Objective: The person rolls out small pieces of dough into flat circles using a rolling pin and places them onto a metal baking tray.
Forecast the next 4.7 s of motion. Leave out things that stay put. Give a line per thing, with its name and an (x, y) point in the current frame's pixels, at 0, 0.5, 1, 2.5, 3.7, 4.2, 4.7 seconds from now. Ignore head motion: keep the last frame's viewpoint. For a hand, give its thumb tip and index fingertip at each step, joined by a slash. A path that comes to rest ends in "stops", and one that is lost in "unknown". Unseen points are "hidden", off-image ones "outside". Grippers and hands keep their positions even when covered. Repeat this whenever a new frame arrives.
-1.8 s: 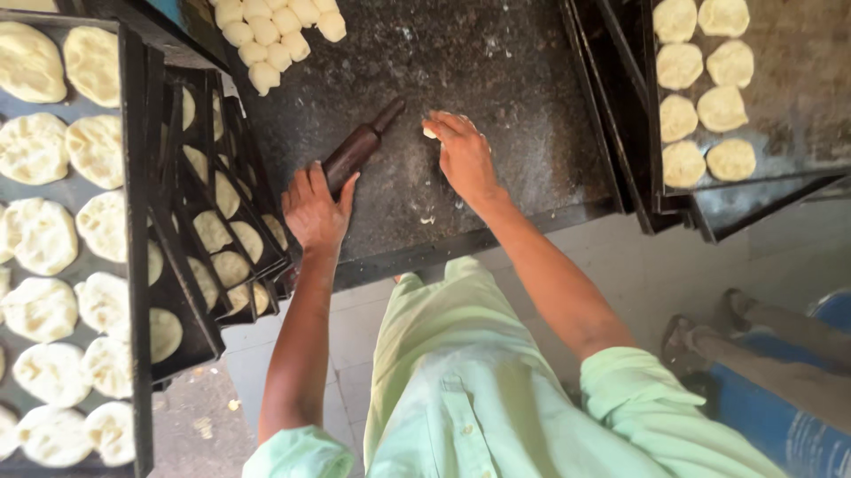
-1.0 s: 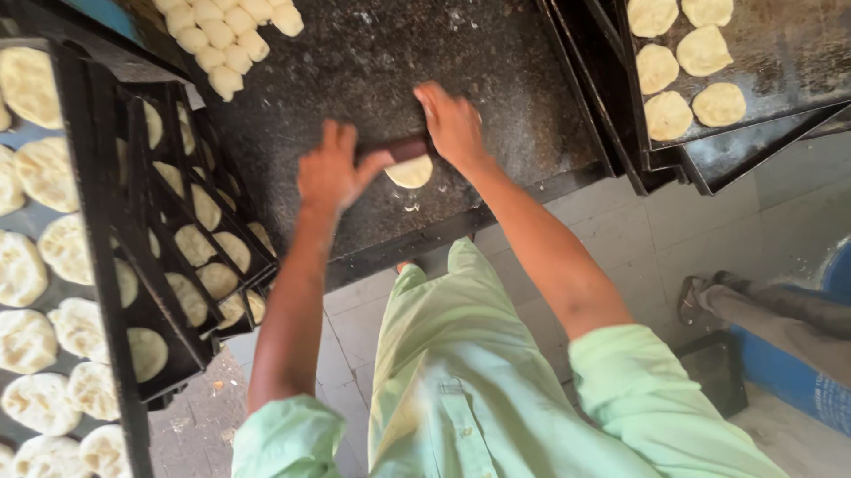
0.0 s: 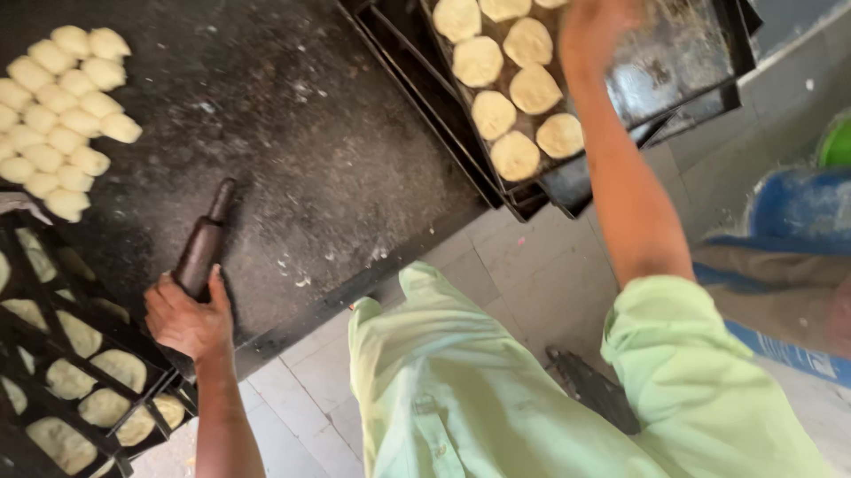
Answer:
dark wooden rolling pin: (198, 258) (173, 272) (180, 261) (197, 260) (196, 281) (183, 268) (186, 270)
small dough piece: (319, 209) (379, 126) (461, 11) hidden hidden hidden hidden
small dough piece: hidden (64, 169) (299, 223) (296, 254) hidden hidden hidden
small dough piece: hidden hidden hidden hidden (36, 212) (226, 277) (224, 278)
left hand: (214, 270)/(168, 279) (194, 284)/(140, 289) (194, 276)/(145, 281) (214, 269)/(165, 282) (216, 286)/(167, 297) (203, 287)/(159, 291) (209, 287)/(161, 287)
right hand: outside (66, 202)/(29, 189) (278, 250)/(260, 226) (292, 257)/(284, 246) (81, 227)/(41, 229) (281, 246)/(258, 225) (262, 309)/(250, 251)

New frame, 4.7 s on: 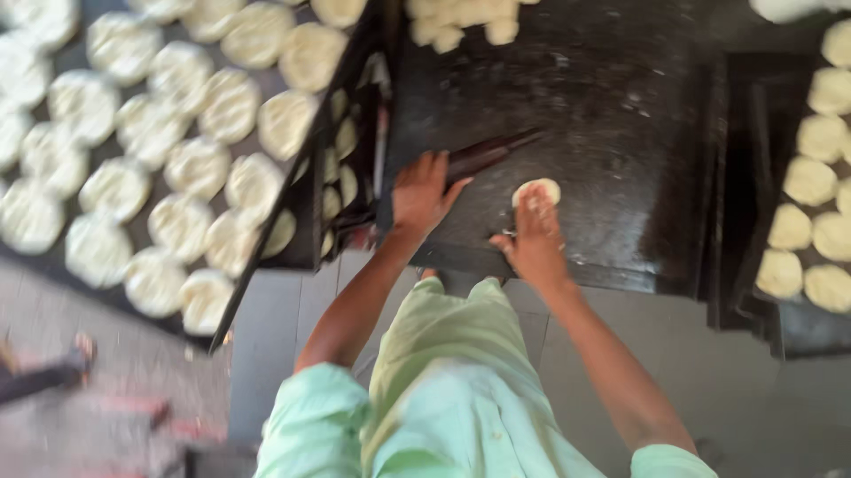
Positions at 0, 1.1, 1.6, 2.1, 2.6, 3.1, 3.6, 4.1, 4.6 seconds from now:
dark wooden rolling pin: (468, 161) (501, 183) (499, 163) (477, 179) (494, 183) (514, 183) (535, 239) (522, 185) (503, 183)
small dough piece: (536, 195) (590, 233) outside stops
small dough piece: hidden hidden hidden hidden (582, 172) (565, 230) (562, 219) (707, 308) outside
left hand: (469, 186)/(440, 156) (505, 199)/(475, 177) (495, 194)/(467, 175) (472, 201)/(444, 178) (487, 198)/(464, 173) (509, 207)/(486, 174) (532, 247)/(523, 197) (525, 211)/(490, 192) (504, 207)/(470, 195)
right hand: (489, 233)/(524, 188) (665, 258)/(666, 242) outside (526, 97)/(524, 98) (574, 193)/(575, 172) (533, 243)/(560, 212) (596, 209)/(604, 198) (739, 324)/(736, 309) (837, 304)/(825, 302)

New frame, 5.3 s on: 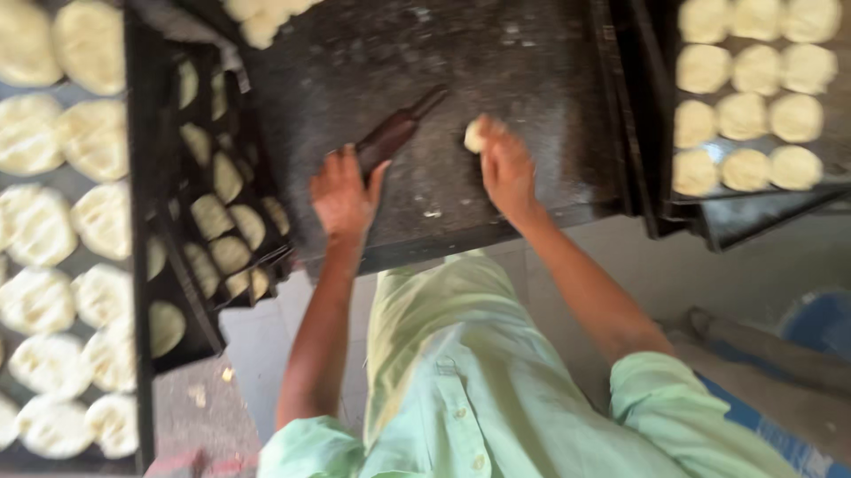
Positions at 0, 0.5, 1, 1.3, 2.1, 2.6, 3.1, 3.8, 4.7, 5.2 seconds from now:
dark wooden rolling pin: (383, 141) (366, 141) (370, 153) (376, 147) (396, 143) (402, 150) (379, 156) (375, 172) (370, 160) (408, 170)
small dough piece: (477, 135) (451, 148) (427, 159) (427, 164) (472, 166) hidden hidden hidden outside hidden
small dough piece: hidden hidden hidden hidden hidden hidden hidden (272, 1) (436, 156) (428, 167)
left hand: (383, 162)/(345, 144) (370, 170)/(335, 151) (374, 174)/(339, 160) (394, 175)/(354, 159) (404, 158)/(362, 146) (411, 169)/(376, 164) (390, 177)/(354, 173) (381, 193)/(345, 185) (377, 178)/(338, 171) (414, 186)/(374, 166)
right hand: (473, 139)/(472, 116) (456, 163)/(440, 146) (429, 185)/(421, 141) (439, 156)/(429, 130) (476, 160)/(472, 150) unknown

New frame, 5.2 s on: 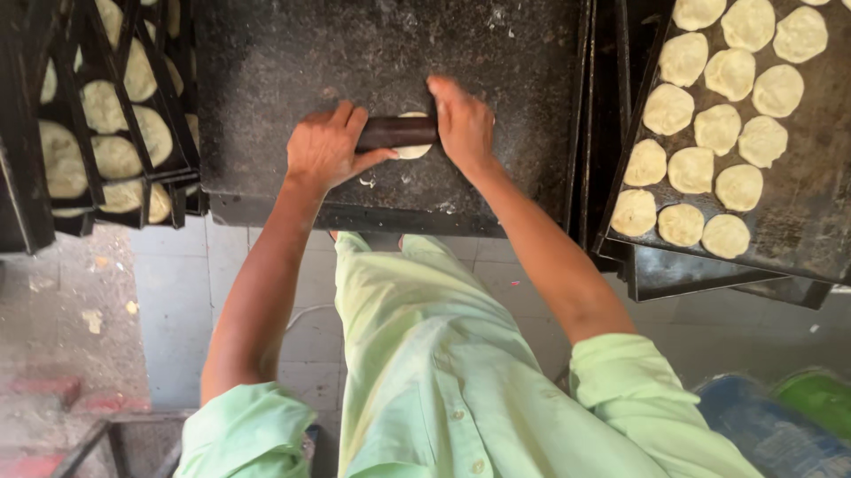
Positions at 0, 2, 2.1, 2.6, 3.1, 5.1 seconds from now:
dark wooden rolling pin: (391, 131) (361, 91) (358, 81) (369, 88) (412, 138) (363, 88)
small dough piece: hidden outside (425, 98) (431, 127) (431, 157) hidden
left hand: (392, 151)/(355, 114) (356, 114)/(318, 89) (356, 110)/(319, 84) (359, 122)/(328, 87) (402, 152)/(378, 103) (360, 112)/(318, 81)
right hand: (443, 83)/(440, 65) (451, 24)/outside (441, 89)/(444, 40) (430, 148)/(439, 101) (464, 138)/(474, 113) unknown

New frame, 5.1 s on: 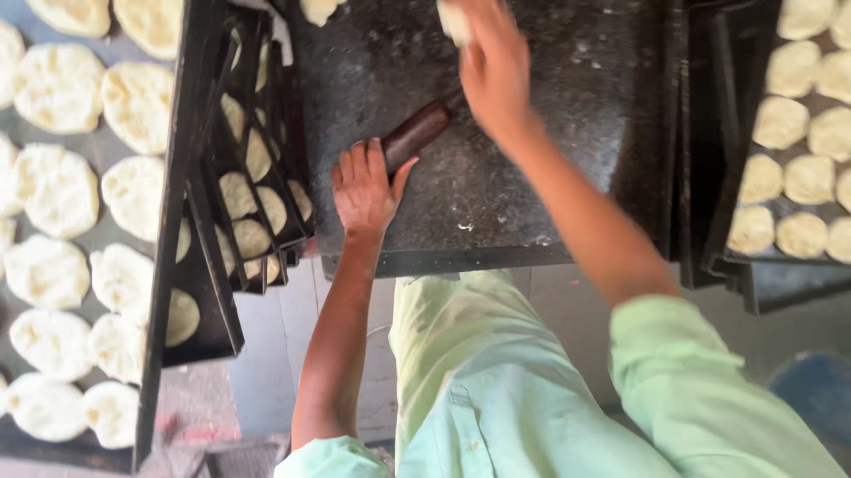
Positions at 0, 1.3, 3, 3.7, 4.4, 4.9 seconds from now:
dark wooden rolling pin: (412, 135) (478, 160) (426, 139) (438, 147) (491, 207) (431, 132)
small dough piece: hidden hidden hidden (509, 186) (524, 182) outside
left hand: (411, 158)/(370, 137) (474, 196)/(452, 138) (423, 159)/(389, 134) (438, 165)/(405, 134) (481, 209)/(456, 167) (433, 163)/(400, 145)

